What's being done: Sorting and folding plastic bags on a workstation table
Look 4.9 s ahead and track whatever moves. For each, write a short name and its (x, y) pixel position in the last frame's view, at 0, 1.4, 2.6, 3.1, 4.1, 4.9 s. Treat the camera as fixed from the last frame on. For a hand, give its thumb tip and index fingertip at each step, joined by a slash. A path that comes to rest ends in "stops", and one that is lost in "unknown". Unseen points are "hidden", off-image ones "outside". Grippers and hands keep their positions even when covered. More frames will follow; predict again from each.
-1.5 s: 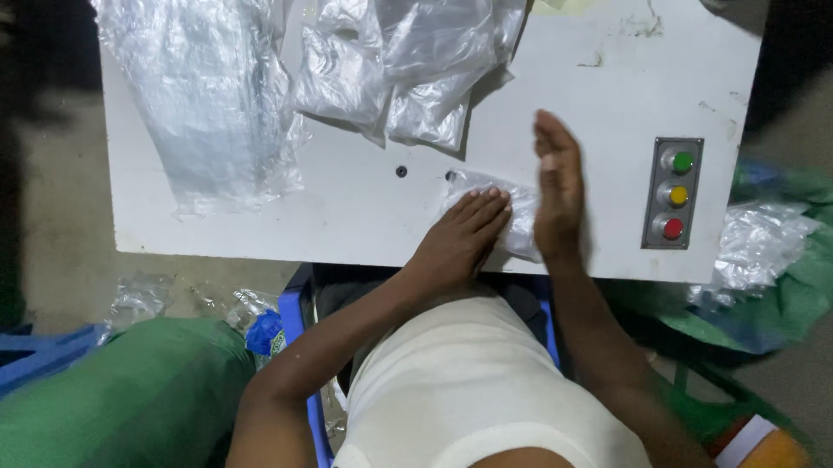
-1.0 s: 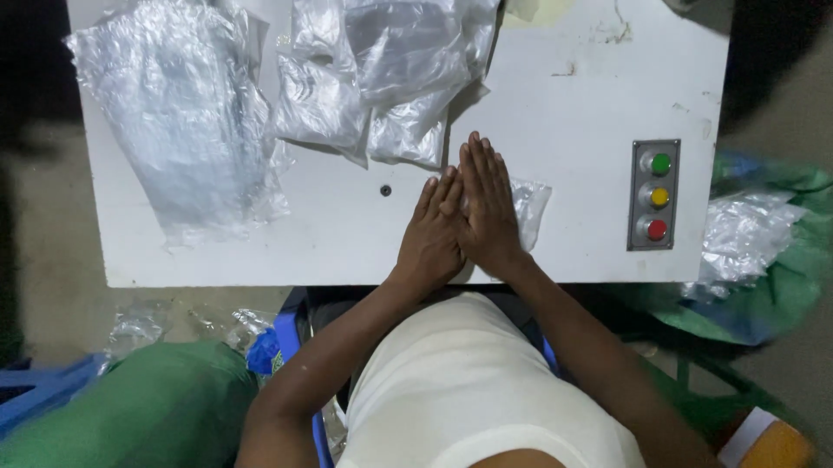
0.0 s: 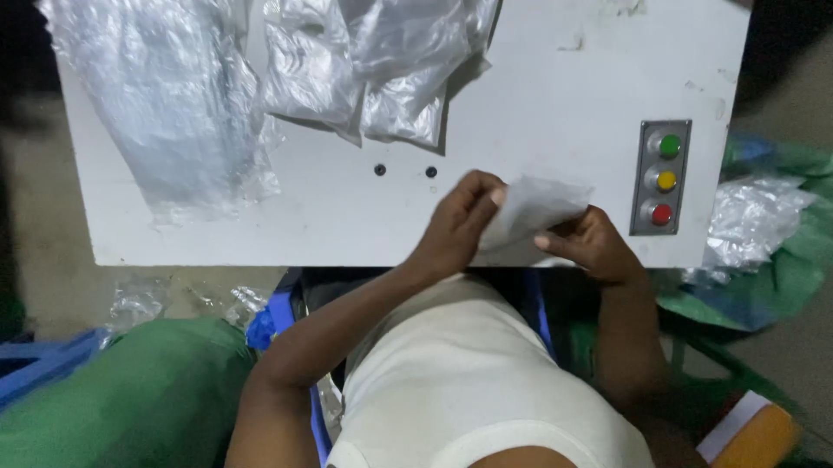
flat packet of folded plastic bags: (536, 212) (435, 176) stops
bundle of small translucent bags: hidden hidden outside (364, 165) (568, 184) (538, 156)
bundle of small translucent bags: hidden hidden outside (620, 31) stops
left hand: (495, 194)/(503, 195) (390, 83)/(356, 50) outside (344, 197)/(308, 185) (540, 186)/(543, 165) (512, 136)/(473, 110)
right hand: (534, 244)/(533, 204) (525, 105)/(543, 64) (617, 0)/outside outside (577, 193)/(580, 164) (536, 192)/(536, 164)

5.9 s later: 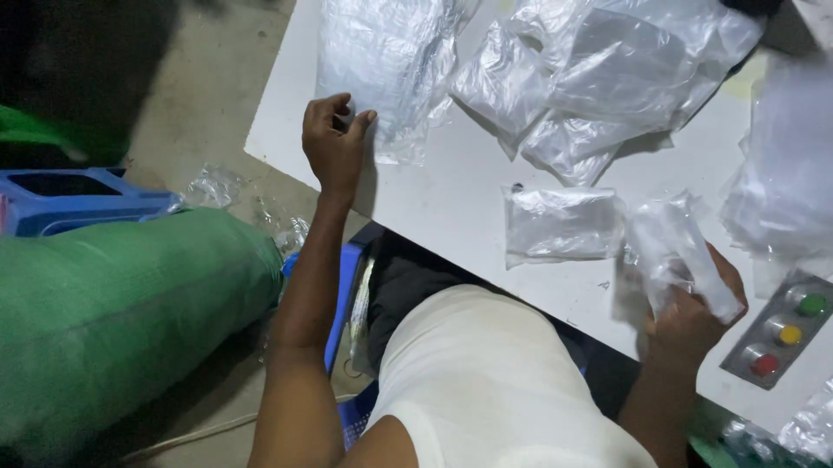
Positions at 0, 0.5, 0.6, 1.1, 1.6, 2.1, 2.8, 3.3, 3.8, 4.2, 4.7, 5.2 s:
bundle of small translucent bags: (677, 254) (663, 262) (720, 266) (644, 265) (694, 281) (748, 326) (802, 345) (637, 296) (665, 286) (682, 265) (668, 227) (574, 222)
single clear plastic sleeve: hidden (414, 95) (521, 151) (617, 207) (610, 193) (660, 257) (642, 257) (605, 252) (685, 252) (695, 219) (664, 214) hidden
left hand: (365, 108)/(353, 101) (408, 127)/(407, 132) (484, 160)/(489, 158) (534, 213)/(559, 218) (557, 210)/(548, 205) (627, 238)/(629, 231) (608, 207)/(611, 204) (603, 249)/(590, 244) (622, 247)/(655, 230) (654, 252)/(655, 254) (661, 317)/(673, 311) (597, 251)/(624, 214)
right hand: (655, 253)/(696, 243) (661, 281)/(678, 258) (711, 286)/(737, 267) (624, 282)/(631, 259) (670, 286)/(693, 260) (709, 339)/(703, 292) (831, 378)/(767, 334) (624, 319)/(649, 273) (658, 293)/(655, 266) (676, 261)/(691, 257) (649, 283)/(643, 277) (654, 224)/(638, 223)

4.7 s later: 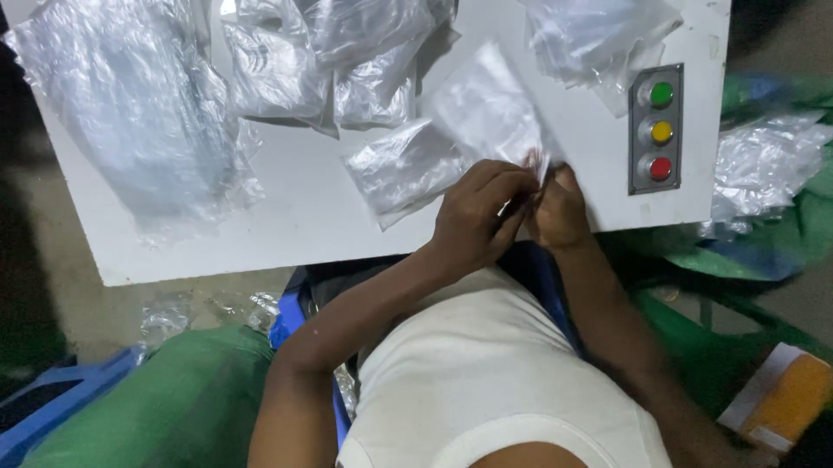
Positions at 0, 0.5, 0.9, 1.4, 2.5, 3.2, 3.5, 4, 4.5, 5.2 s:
bundle of small translucent bags: (495, 114) (410, 165) (386, 174) (370, 173) stops
bundle of small translucent bags: (599, 32) (599, 32) outside (525, 106) (511, 94) (442, 167) (427, 174) (524, 143) (560, 141) (570, 142)
single clear plastic sleeve: hidden hidden hidden hidden hidden hidden (161, 172) (353, 115) (559, 99) (561, 92)
left hand: (530, 200)/(534, 188) (450, 176)/(449, 129) (427, 183)/(421, 145) (531, 123)/(487, 103) (479, 93)/(445, 71) (258, 165)/(241, 155) (173, 193)/(169, 196) (345, 160)/(358, 161) (469, 102)/(489, 121) (512, 81)/(504, 84)
right hand: (531, 167)/(523, 165) (486, 118)/(476, 126) outside (531, 119)/(536, 109) (518, 131)/(521, 109) (512, 144)/(527, 111) (501, 143)/(515, 117) (574, 134)/(594, 108) (559, 162)/(564, 135) (568, 159)/(542, 135)

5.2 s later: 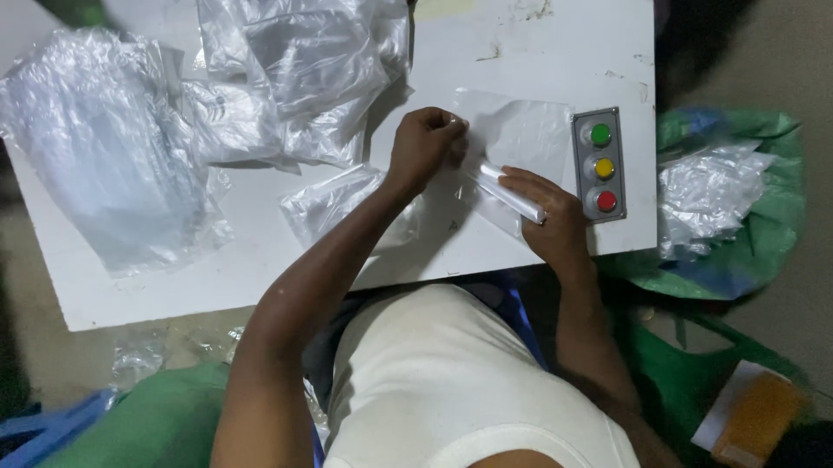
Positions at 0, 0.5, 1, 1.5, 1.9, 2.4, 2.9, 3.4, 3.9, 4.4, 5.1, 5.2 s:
bundle of small translucent bags: (505, 195) (537, 176) (503, 191) (487, 162) (446, 161) (459, 169) (457, 166) (449, 162) (462, 189) (457, 243) (392, 185) (376, 181)
single clear plastic sleeve: (514, 140) (452, 150) (461, 188) (462, 138) (435, 154) hidden hidden hidden hidden hidden hidden hidden
left hand: (470, 130)/(464, 133) (426, 165)/(417, 168) (432, 187)/(421, 192) (440, 188)/(439, 173) (482, 208)/(482, 206) (487, 217)/(482, 164) (463, 169)/(455, 136) (513, 205)/(490, 142) (456, 179)/(452, 155) (448, 225)/(440, 217) (387, 187)/(381, 197) (367, 181)/(363, 194)
right hand: (523, 201)/(497, 180) (525, 188)/(532, 177) (506, 190)/(499, 179) (491, 168)/(493, 143) (480, 162)/(475, 172) (528, 178)/(521, 150) (477, 195)/(490, 156) (441, 170)/(442, 146) (469, 164)/(468, 149) (466, 220)/(469, 214) unknown

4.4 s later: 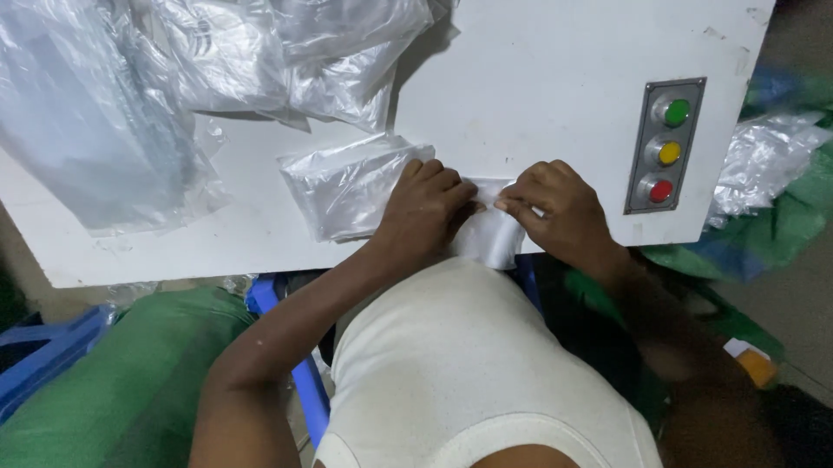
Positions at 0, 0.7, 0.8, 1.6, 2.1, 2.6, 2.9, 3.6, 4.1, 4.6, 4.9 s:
bundle of small translucent bags: (349, 187) (349, 187) (349, 187) (349, 187) (349, 187) (486, 215) (455, 204) (464, 227) (440, 198) (394, 175) (410, 158)
bundle of small translucent bags: (488, 224) (416, 182) (391, 183) (431, 142) (532, 149) (507, 75) stops
left hand: (481, 205)/(472, 193) (425, 176)/(416, 187) (403, 170)/(396, 184) (480, 158)/(474, 174) (444, 167)/(460, 162) (443, 228)/(449, 225) (414, 180)/(408, 161) (453, 195)/(442, 192) (430, 191)/(419, 202) (377, 180)/(370, 198) (405, 177)/(402, 185)

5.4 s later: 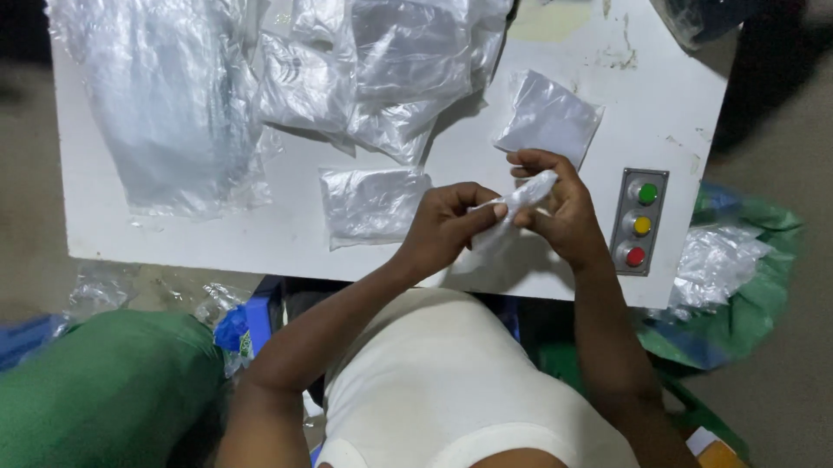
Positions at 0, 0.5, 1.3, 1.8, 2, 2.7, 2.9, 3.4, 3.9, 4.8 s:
bundle of small translucent bags: (514, 212) (526, 134) (462, 164) stops
stack of small translucent bags: hidden hidden outside outside outside (448, 157) (437, 298) (418, 300) (410, 303) (459, 222)
stack of small translucent bags: hidden hidden outside outside outside (551, 136) stops
left hand: (502, 208)/(501, 212) (367, 311)/(420, 267) outside outside outside (418, 206)/(390, 157) (404, 304)/(399, 305) (382, 282)/(384, 248) (400, 235)/(457, 246) (222, 157)/(204, 150)
right hand: (512, 217)/(522, 170) (509, 141)/(562, 93) outside outside outside (479, 199)/(455, 181) (480, 317)/(468, 298) (452, 334)/(393, 296) (420, 326)/(394, 286) (445, 226)/(445, 210)

